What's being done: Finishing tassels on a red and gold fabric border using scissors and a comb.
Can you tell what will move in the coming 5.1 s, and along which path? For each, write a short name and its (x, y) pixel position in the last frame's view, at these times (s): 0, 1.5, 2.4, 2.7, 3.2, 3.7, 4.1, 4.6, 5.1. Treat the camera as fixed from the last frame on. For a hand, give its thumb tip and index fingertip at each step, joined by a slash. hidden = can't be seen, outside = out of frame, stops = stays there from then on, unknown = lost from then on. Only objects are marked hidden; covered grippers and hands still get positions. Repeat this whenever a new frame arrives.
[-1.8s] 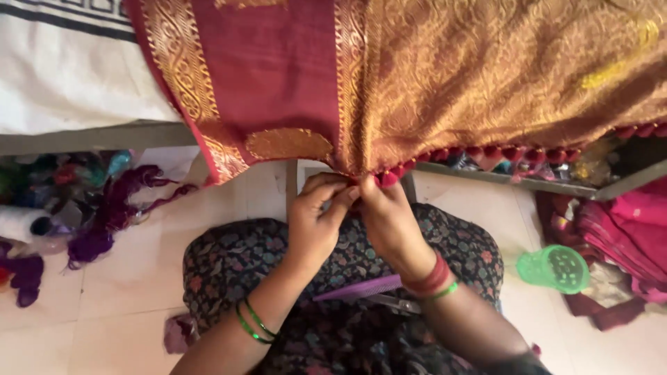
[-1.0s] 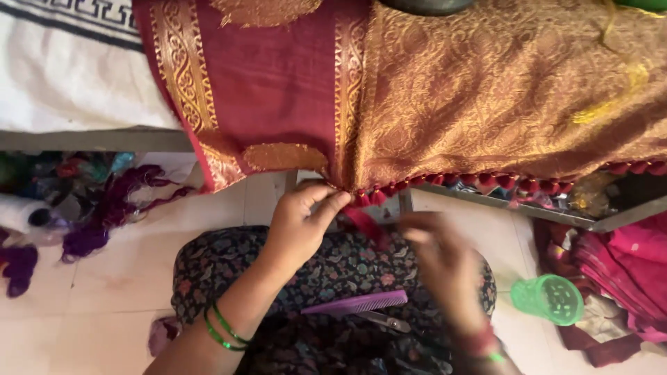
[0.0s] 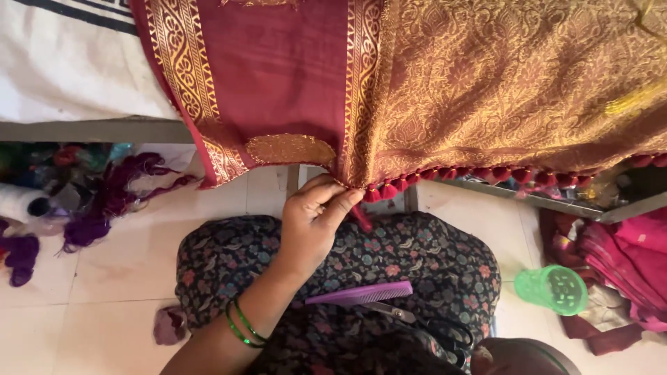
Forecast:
red silk thread bundle: (362, 218) (355, 208) hidden hidden (354, 207) (353, 204) (354, 231) (354, 219) (355, 207)
thin gold thread: hidden (337, 218) (328, 205) (340, 235) (343, 228) (364, 253) (372, 220) (367, 208) (366, 232)
left hand: (358, 194)/(357, 192) (339, 180)/(345, 179) (355, 203)/(363, 192) (354, 191)/(362, 194) (343, 186)/(353, 187) (343, 185)/(351, 187) (351, 199)/(353, 210) (355, 188)/(364, 197) (344, 187)/(351, 189)
right hand: (573, 330)/(555, 328) (425, 244)/(419, 241) (349, 258)/(333, 217) (360, 257)/(362, 215) (365, 264)/(385, 232) (387, 286)/(391, 239) (402, 227)/(395, 211) (376, 217)/(375, 211) (385, 237)/(387, 229)

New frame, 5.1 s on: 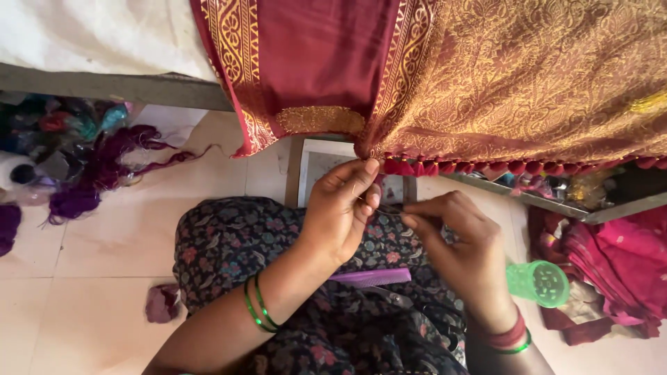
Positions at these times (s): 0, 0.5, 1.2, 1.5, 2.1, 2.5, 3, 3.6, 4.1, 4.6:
red and gold saree: (427, 71) (446, 79) (450, 72) (455, 71) (442, 72) (456, 79) (451, 77) (459, 76) (448, 70) (439, 72)
red silk thread bundle: (378, 187) hidden hidden hidden (368, 197) (341, 194) hidden hidden (357, 205) (370, 181)
thin gold thread: (390, 211) (410, 210) hidden hidden (380, 182) (385, 189) (391, 198) hidden hidden (376, 165)
left hand: (370, 166)/(376, 169) (388, 180)/(390, 187) (374, 185)/(379, 184) (362, 173)/(363, 156) (364, 179)/(367, 174) (368, 178)/(363, 173) (377, 182)/(377, 182) (373, 181)/(368, 175) (378, 174)/(376, 170) (375, 186)/(362, 181)
right hand: (411, 217)/(414, 208) (446, 209)/(445, 201) (388, 174)/(366, 162) (378, 143)/(369, 137) (397, 180)/(397, 166) (404, 188)/(378, 175) (391, 174)/(388, 159) (414, 188)/(384, 170) (397, 160)/(391, 147) (387, 166)/(380, 165)

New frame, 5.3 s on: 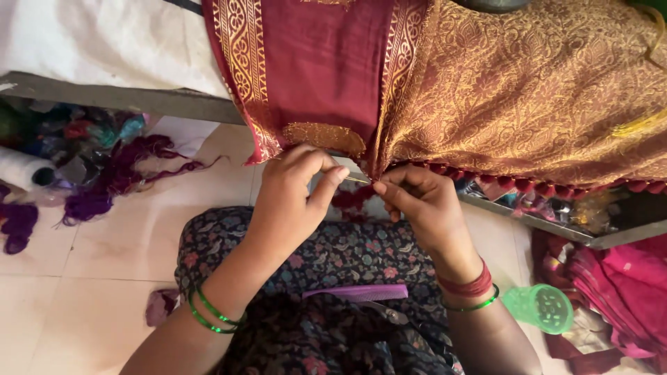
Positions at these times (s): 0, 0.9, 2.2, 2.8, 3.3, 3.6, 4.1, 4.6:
red and gold saree: (434, 92) (422, 94) (422, 95) (423, 100) (422, 96) stops
red silk thread bundle: (356, 198) hidden hidden hidden (364, 211) stops
thin gold thread: (357, 180) (366, 186) hidden hidden (371, 192) (368, 193) (369, 191) hidden
left hand: (345, 172)/(335, 172) (364, 194)/(357, 193) (362, 201)/(359, 198) (376, 220)/(374, 211) (351, 190)/(363, 173) (358, 192)/(348, 190) (350, 194)/(345, 198) (360, 204)/(359, 200)
right hand: (379, 186)/(376, 185) (373, 186)/(378, 186) (386, 197)/(381, 183) (385, 195)/(390, 188) (383, 203)/(384, 194) (390, 201)/(377, 187) (403, 200)/(388, 186) (380, 195)/(377, 184)

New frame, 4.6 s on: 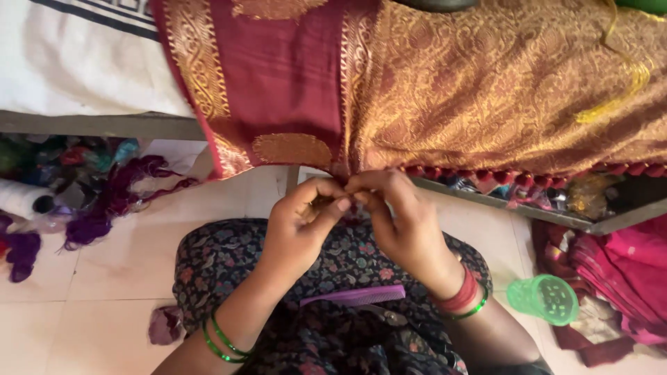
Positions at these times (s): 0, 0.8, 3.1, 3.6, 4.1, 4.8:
red and gold saree: (394, 94) (392, 97) (406, 74) (410, 71) (410, 76) (414, 71)
black-handled scissors: (409, 322) (409, 322) (460, 331) (422, 251) (455, 263) (461, 217)
red silk thread bundle: (350, 214) (350, 214) (350, 214) (350, 214) (350, 214) (337, 196)
left hand: (347, 205)/(346, 202) (352, 207)/(345, 202) (339, 182)/(333, 180) (326, 186)/(320, 192) (222, 139)/(235, 130) (349, 171)/(358, 172)
right hand: (363, 195)/(359, 185) (371, 209)/(366, 194) (476, 370)/(478, 358) (445, 297)/(434, 276) (462, 307)/(470, 293) (478, 267)/(491, 234)

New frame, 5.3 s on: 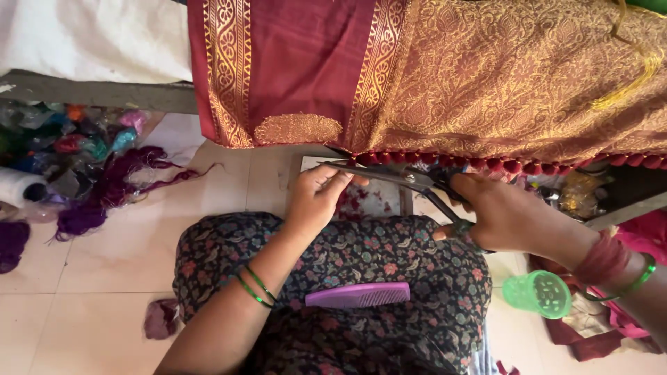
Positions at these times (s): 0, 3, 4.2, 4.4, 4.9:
red and gold saree: (415, 73) (436, 96) (436, 96) (436, 96) (452, 100)
black-handled scissors: (422, 185) (418, 317) stops
red silk thread bundle: (343, 195) hidden (334, 259) (314, 238) (436, 205)
long needle: hidden hidden hidden (355, 256) (455, 226)
left hand: (348, 172)/(359, 178) (91, 115)/(92, 93) (359, 214)/(366, 209) (309, 189)/(316, 188) (402, 185)/(398, 195)
right hand: (473, 223)/(461, 191) (402, 221)/(408, 221) (329, 296)/(323, 283) (356, 261)/(349, 261) (442, 217)/(446, 216)

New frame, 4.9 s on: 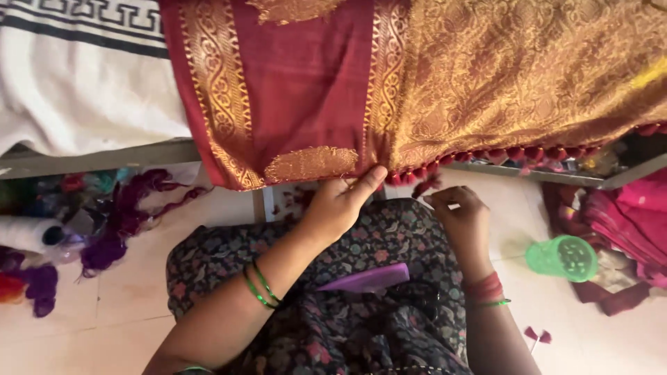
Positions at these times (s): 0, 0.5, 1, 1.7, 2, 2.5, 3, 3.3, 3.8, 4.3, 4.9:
red and gold saree: (425, 81) (418, 96) (427, 97) (428, 96) (426, 99) (423, 98) (425, 97) (428, 98) (425, 90) (424, 95) (425, 89)
red silk thread bundle: (424, 187) (427, 217) (389, 231) (384, 227) (380, 217) (370, 220) (369, 218) (372, 213) (379, 202) (370, 209) (418, 159)
long needle: (446, 206) hidden hidden hidden hidden hidden hidden hidden (395, 182) (421, 167) (589, 105)
left hand: (384, 176)/(384, 184) (392, 183)/(393, 177) (350, 179)/(356, 173) (362, 200)/(358, 174) (361, 200)/(360, 179) (364, 200)/(369, 189) (361, 199)/(364, 189) (357, 190)/(372, 215) (373, 181)/(385, 185) (367, 178)/(385, 184) (357, 176)/(376, 185)
right hand: (432, 198)/(436, 198) (447, 213)/(452, 211) (393, 197)/(392, 203) (381, 197)/(377, 195) (380, 201)/(378, 198) (381, 204)/(374, 201) (377, 202)/(370, 202) (371, 204)/(367, 199) (412, 185)/(409, 181) (421, 162)/(427, 159) (562, 94)/(581, 104)

